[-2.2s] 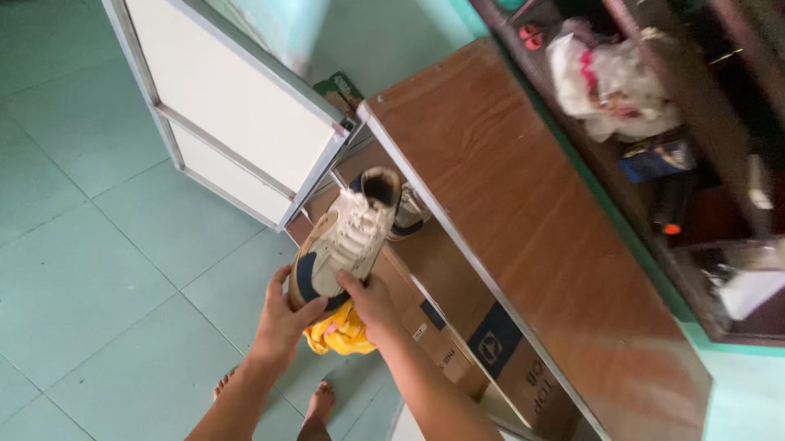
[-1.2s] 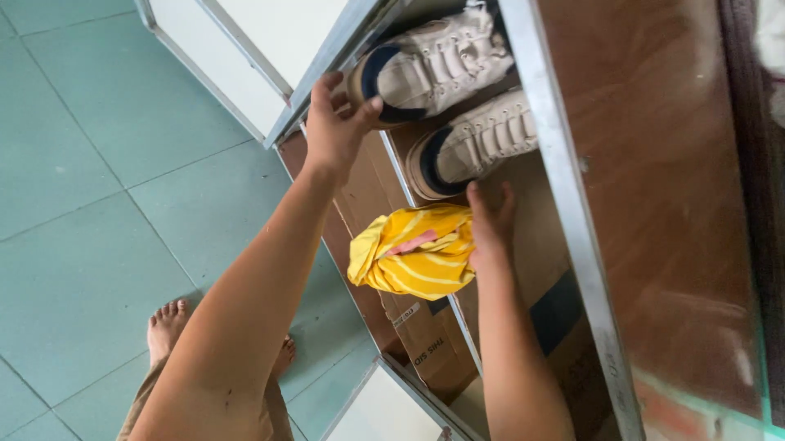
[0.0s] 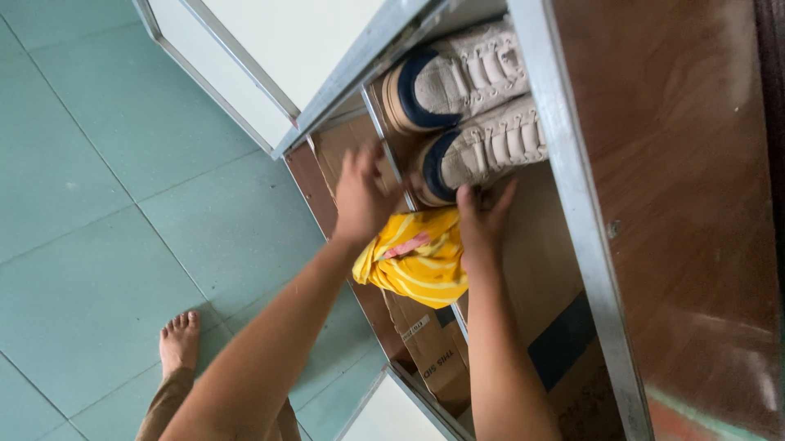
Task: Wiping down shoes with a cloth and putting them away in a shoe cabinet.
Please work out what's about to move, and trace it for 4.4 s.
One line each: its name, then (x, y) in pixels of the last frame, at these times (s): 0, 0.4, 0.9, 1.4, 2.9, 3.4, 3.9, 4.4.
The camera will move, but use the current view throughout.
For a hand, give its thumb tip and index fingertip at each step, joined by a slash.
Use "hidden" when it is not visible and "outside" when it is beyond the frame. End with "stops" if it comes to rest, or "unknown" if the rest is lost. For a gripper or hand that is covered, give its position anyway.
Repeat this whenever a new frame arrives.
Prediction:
yellow striped cloth: (415, 256) (416, 260) (410, 292) (262, 412) hidden outside outside outside
left hand: (409, 173)/(376, 136) (414, 198)/(413, 156) outside/(26, 432) outside outside unknown
right hand: (462, 189)/(513, 178) (438, 196)/(500, 169) (459, 264)/(513, 238) (264, 303)/(302, 250) unknown

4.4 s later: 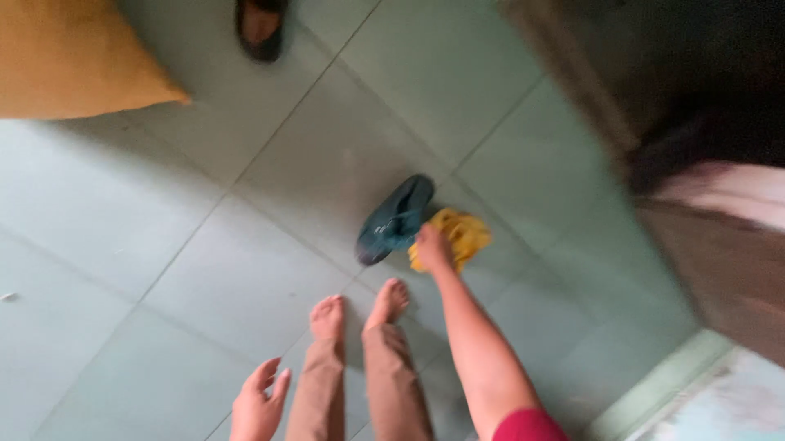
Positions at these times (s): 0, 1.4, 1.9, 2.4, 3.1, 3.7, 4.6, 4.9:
yellow striped cloth: (456, 239) outside hidden hidden hidden outside hidden hidden
teal high-top canvas shoe: (395, 219) outside hidden hidden hidden outside outside outside
right hand: (420, 232)/(425, 235) outside unknown

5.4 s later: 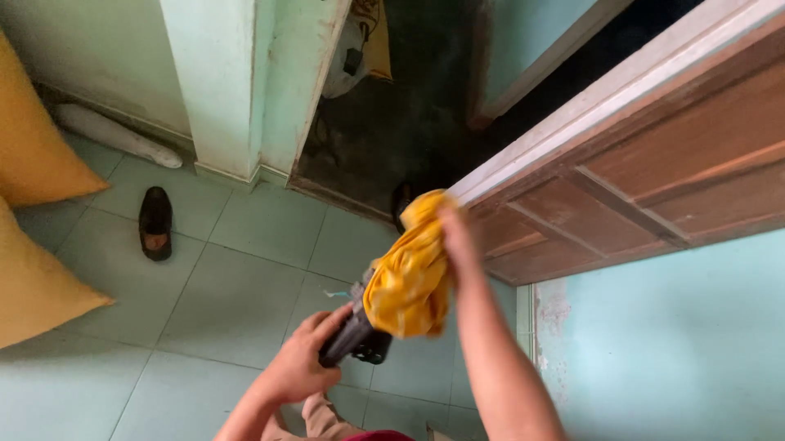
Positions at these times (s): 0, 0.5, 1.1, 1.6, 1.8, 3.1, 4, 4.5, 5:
yellow striped cloth: (411, 269) (408, 240) (411, 275) (371, 332) (394, 317) (404, 313) (386, 324) (396, 351) (326, 291)
teal high-top canvas shoe: (362, 328) (357, 302) (302, 261) (306, 261) (282, 245) (296, 266) (341, 252) (352, 255) (329, 230)
left hand: (331, 371)/(350, 303) (323, 351)/(334, 288) (281, 278)/(302, 256) (292, 276)/(305, 252) (283, 272)/(290, 240) (250, 275)/(276, 245) (324, 302)/(297, 246) (324, 285)/(311, 242) (310, 286)/(296, 247)
right hand: (442, 208)/(433, 207) (416, 232)/(409, 223) (423, 247)/(414, 238) (365, 310)/(369, 303) (396, 279)/(389, 269) (406, 301)/(407, 281) (385, 273)/(387, 267) (420, 273)/(401, 269) (334, 284)/(334, 268)

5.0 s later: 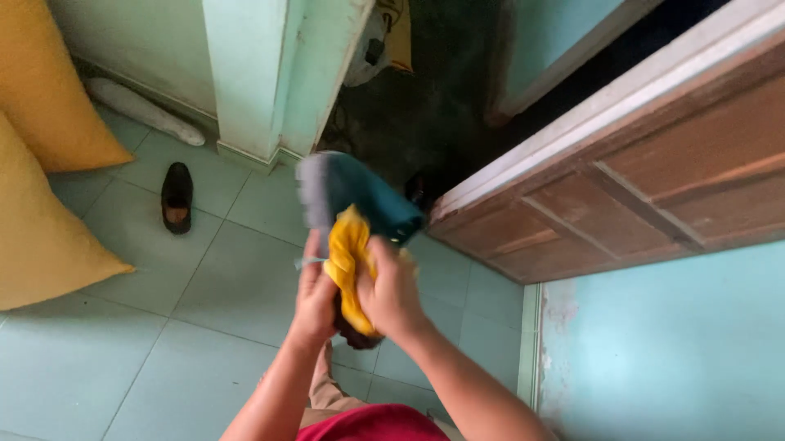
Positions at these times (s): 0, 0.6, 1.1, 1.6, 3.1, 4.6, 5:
yellow striped cloth: (352, 269) (368, 314) (434, 268) (409, 330) (405, 342) (405, 343) (430, 334)
teal high-top canvas shoe: (358, 214) (323, 226) (338, 248) (322, 244) (371, 257) (357, 270) (352, 277)
left hand: (336, 265)/(324, 228) (300, 262)/(285, 214) (313, 246)/(328, 231) (304, 242)/(324, 232) (345, 264)/(325, 230) (331, 256)/(336, 249) (346, 273)/(342, 263)
right hand: (361, 264)/(362, 249) (367, 315)/(372, 290) (450, 251)/(447, 239) (429, 324)/(432, 309) (412, 278)/(403, 283) (437, 285)/(431, 284) (460, 271)/(447, 268)

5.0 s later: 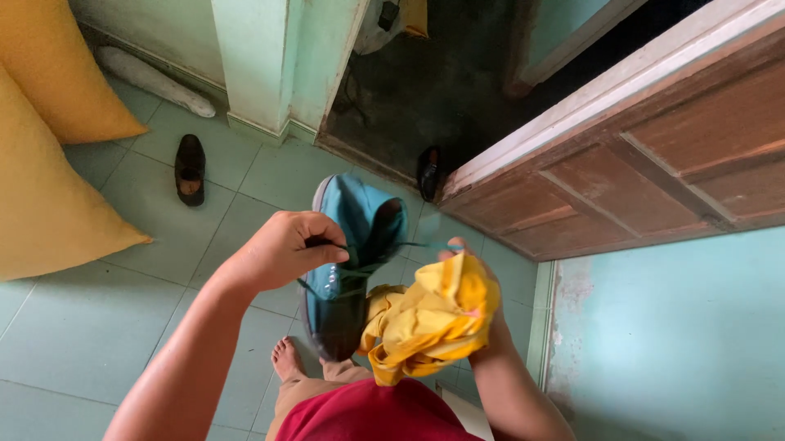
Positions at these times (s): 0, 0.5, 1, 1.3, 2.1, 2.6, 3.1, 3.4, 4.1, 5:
yellow striped cloth: (429, 318) (442, 331) (443, 338) (460, 342) (439, 324) (500, 286) (364, 298) (364, 318) (352, 323) (380, 289)
teal high-top canvas shoe: (350, 260) (338, 261) (354, 290) (347, 271) (336, 286) (349, 282) (322, 281) (328, 299) (330, 245) (335, 269)
left hand: (342, 256)/(339, 246) (320, 269)/(298, 256) (322, 240)/(309, 242) (313, 219)/(297, 218) (383, 280)/(392, 242) (394, 245)/(376, 248) (368, 239)/(355, 226) (360, 247)/(364, 222) (307, 247)/(315, 240) (380, 245)/(362, 262)
right hand: (461, 254)/(448, 251) (473, 265)/(465, 265) (476, 273)/(467, 271) (502, 280)/(489, 278) (469, 249)/(459, 251) (550, 240)/(539, 219) (369, 249)/(359, 255) (359, 255)/(351, 260) (365, 255)/(356, 262) (387, 258)/(392, 257)

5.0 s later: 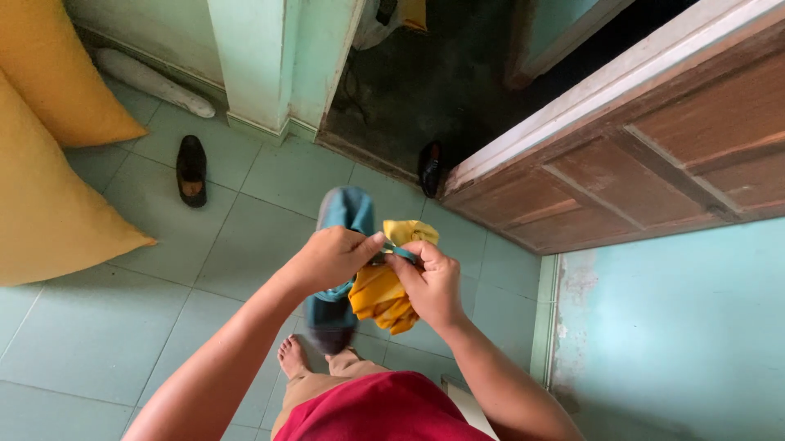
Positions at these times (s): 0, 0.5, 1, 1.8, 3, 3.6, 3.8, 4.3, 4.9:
yellow striped cloth: (386, 288) (399, 308) (411, 411) outside outside outside outside outside outside
teal high-top canvas shoe: (340, 269) (340, 275) (325, 325) outside outside outside outside outside outside
left hand: (383, 243)/(367, 261) (393, 244)/(396, 254) (424, 321)/(421, 325) outside outside outside outside outside outside
right hand: (392, 256)/(397, 255) (426, 255)/(410, 258) (473, 337)/(440, 331) outside outside outside outside outside outside

